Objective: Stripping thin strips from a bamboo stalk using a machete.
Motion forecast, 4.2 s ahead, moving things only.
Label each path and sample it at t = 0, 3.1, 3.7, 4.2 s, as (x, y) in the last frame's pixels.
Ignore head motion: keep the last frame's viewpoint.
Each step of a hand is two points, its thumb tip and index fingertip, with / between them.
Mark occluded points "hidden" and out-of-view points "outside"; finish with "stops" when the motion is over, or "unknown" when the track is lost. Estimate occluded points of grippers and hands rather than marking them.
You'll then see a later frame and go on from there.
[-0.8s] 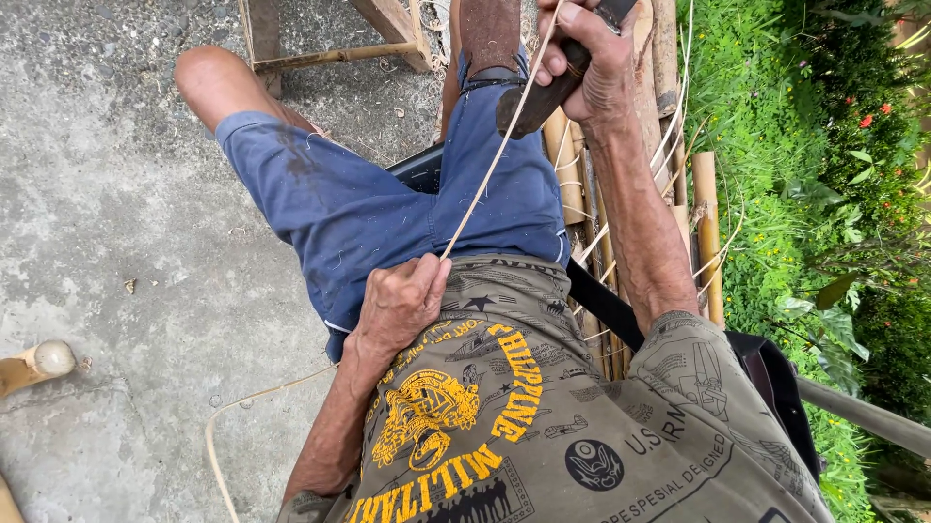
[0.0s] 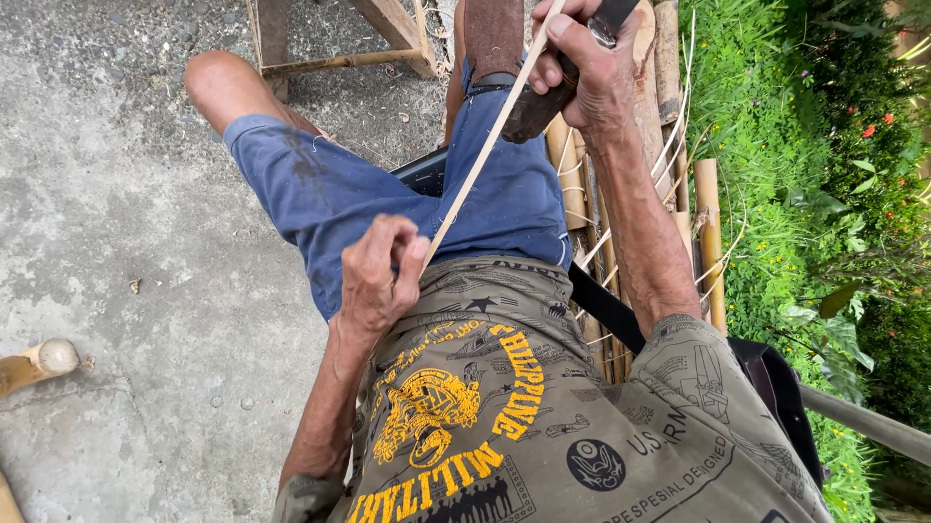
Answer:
machete with dark wooden handle: (605, 23) hidden (511, 32) (505, 36)
long thin bamboo strip: (465, 189) (432, 132) (433, 159) (434, 157)
left hand: (424, 235)/(413, 236) (428, 139)/(433, 160) (460, 85)/(460, 110) (464, 67)/(456, 90)

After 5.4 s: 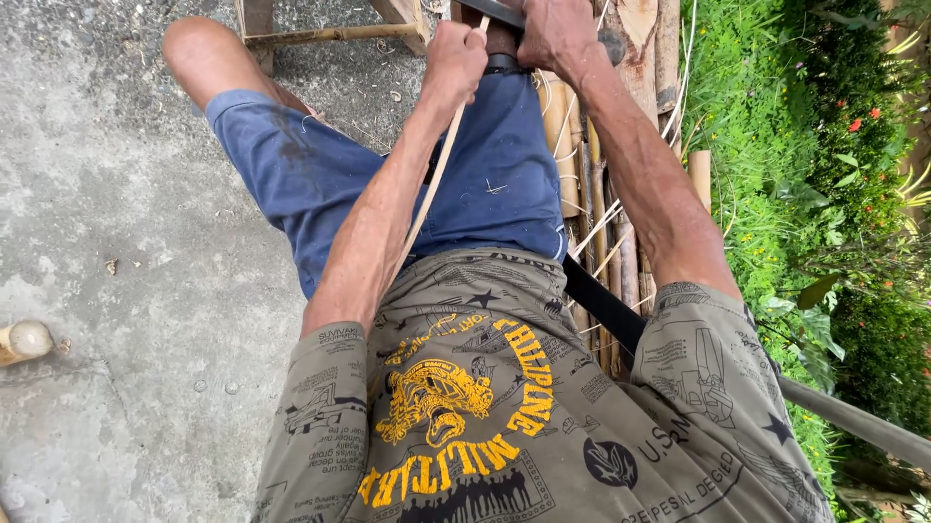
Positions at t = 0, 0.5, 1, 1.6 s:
long thin bamboo strip: (444, 155) (455, 153) (459, 180) (479, 99)
left hand: (480, 40)/(482, 68) (487, 45)/(482, 61) (487, 55)/(480, 58) (480, 101)/(471, 110)

